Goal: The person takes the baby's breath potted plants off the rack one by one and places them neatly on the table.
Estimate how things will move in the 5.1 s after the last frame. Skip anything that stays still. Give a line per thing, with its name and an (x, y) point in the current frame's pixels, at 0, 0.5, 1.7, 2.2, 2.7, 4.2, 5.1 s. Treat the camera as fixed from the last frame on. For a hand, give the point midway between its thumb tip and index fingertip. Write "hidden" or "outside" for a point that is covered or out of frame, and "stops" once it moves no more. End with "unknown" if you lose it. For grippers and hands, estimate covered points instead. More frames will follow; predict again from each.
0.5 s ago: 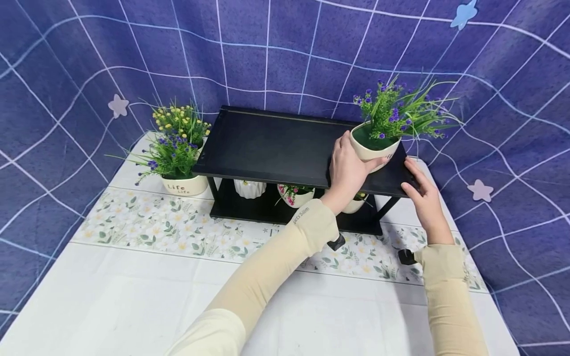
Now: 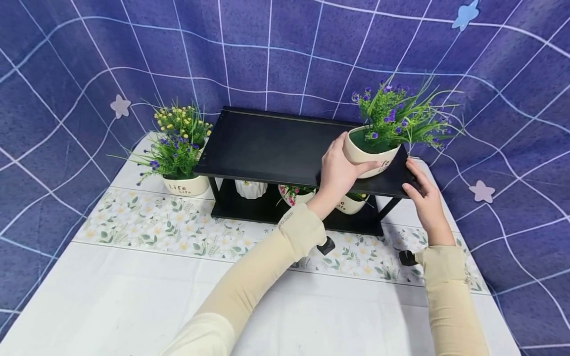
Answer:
purple baby's breath in a cream pot: (376, 139) (364, 139) (314, 138) (300, 141) (288, 144) (235, 172) (193, 183)
left hand: (357, 145) (342, 144) (294, 146) (279, 149) (265, 153) (211, 184) (155, 203)

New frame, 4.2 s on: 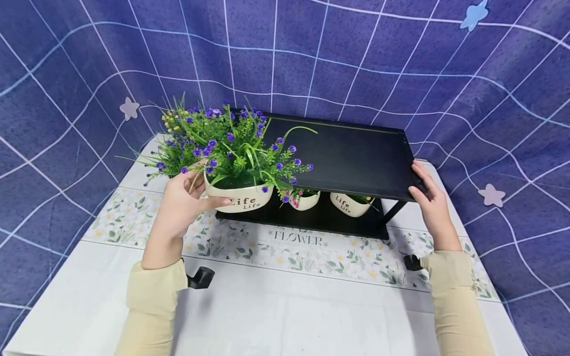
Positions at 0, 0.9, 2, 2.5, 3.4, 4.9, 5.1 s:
purple baby's breath in a cream pot: (239, 173) (189, 182) (174, 199) (178, 204) (178, 210) (177, 198) (177, 197)
left hand: (215, 186) (161, 204) (156, 216) (151, 212) (158, 231) (164, 210) (163, 205)

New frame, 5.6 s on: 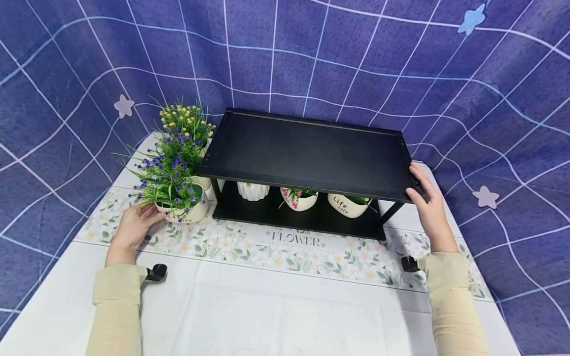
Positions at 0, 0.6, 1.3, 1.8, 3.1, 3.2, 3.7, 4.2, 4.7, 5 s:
purple baby's breath in a cream pot: (178, 197) (189, 200) stops
left hand: (155, 204) (145, 204) (112, 179) (148, 156) (212, 153) stops
right hand: (402, 177) (402, 177) (403, 178) (403, 178) (402, 178) (402, 177) (405, 176) (414, 186) (400, 206) (375, 204)

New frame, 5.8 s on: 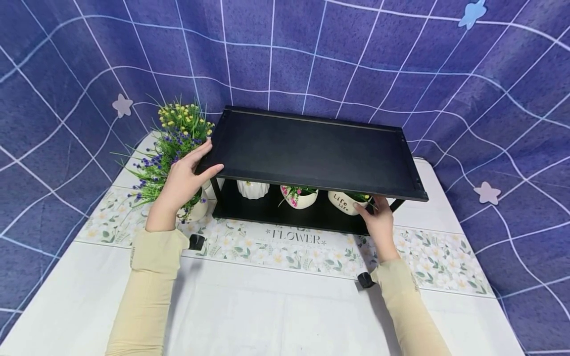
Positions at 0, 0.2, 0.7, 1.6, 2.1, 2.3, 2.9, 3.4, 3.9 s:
yellow baby's breath in a cream pot: (349, 201) (349, 200) (349, 201) (349, 203) (350, 209) (351, 211) (358, 218) (366, 226) (384, 237)
right hand: (357, 195) (355, 193) (350, 192) (350, 196) (350, 209) (352, 210) (360, 217) (373, 229) (389, 245)

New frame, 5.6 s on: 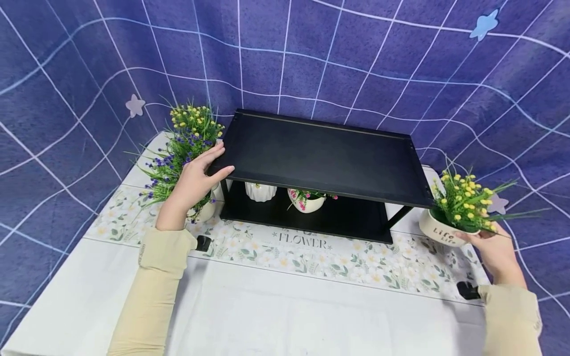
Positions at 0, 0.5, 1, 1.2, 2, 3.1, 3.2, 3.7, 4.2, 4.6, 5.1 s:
yellow baby's breath in a cream pot: (454, 215) (443, 187) (438, 176) (436, 175) hidden (438, 177) stops
right hand: (456, 221) (440, 191) (432, 183) (430, 183) unknown

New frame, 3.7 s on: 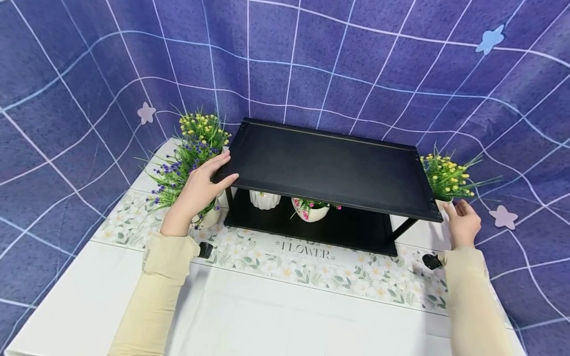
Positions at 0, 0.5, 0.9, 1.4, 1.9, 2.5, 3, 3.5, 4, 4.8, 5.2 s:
right hand: (448, 201) (453, 203) (464, 200) (435, 223) (387, 226) (338, 213) (322, 209) (311, 205) stops

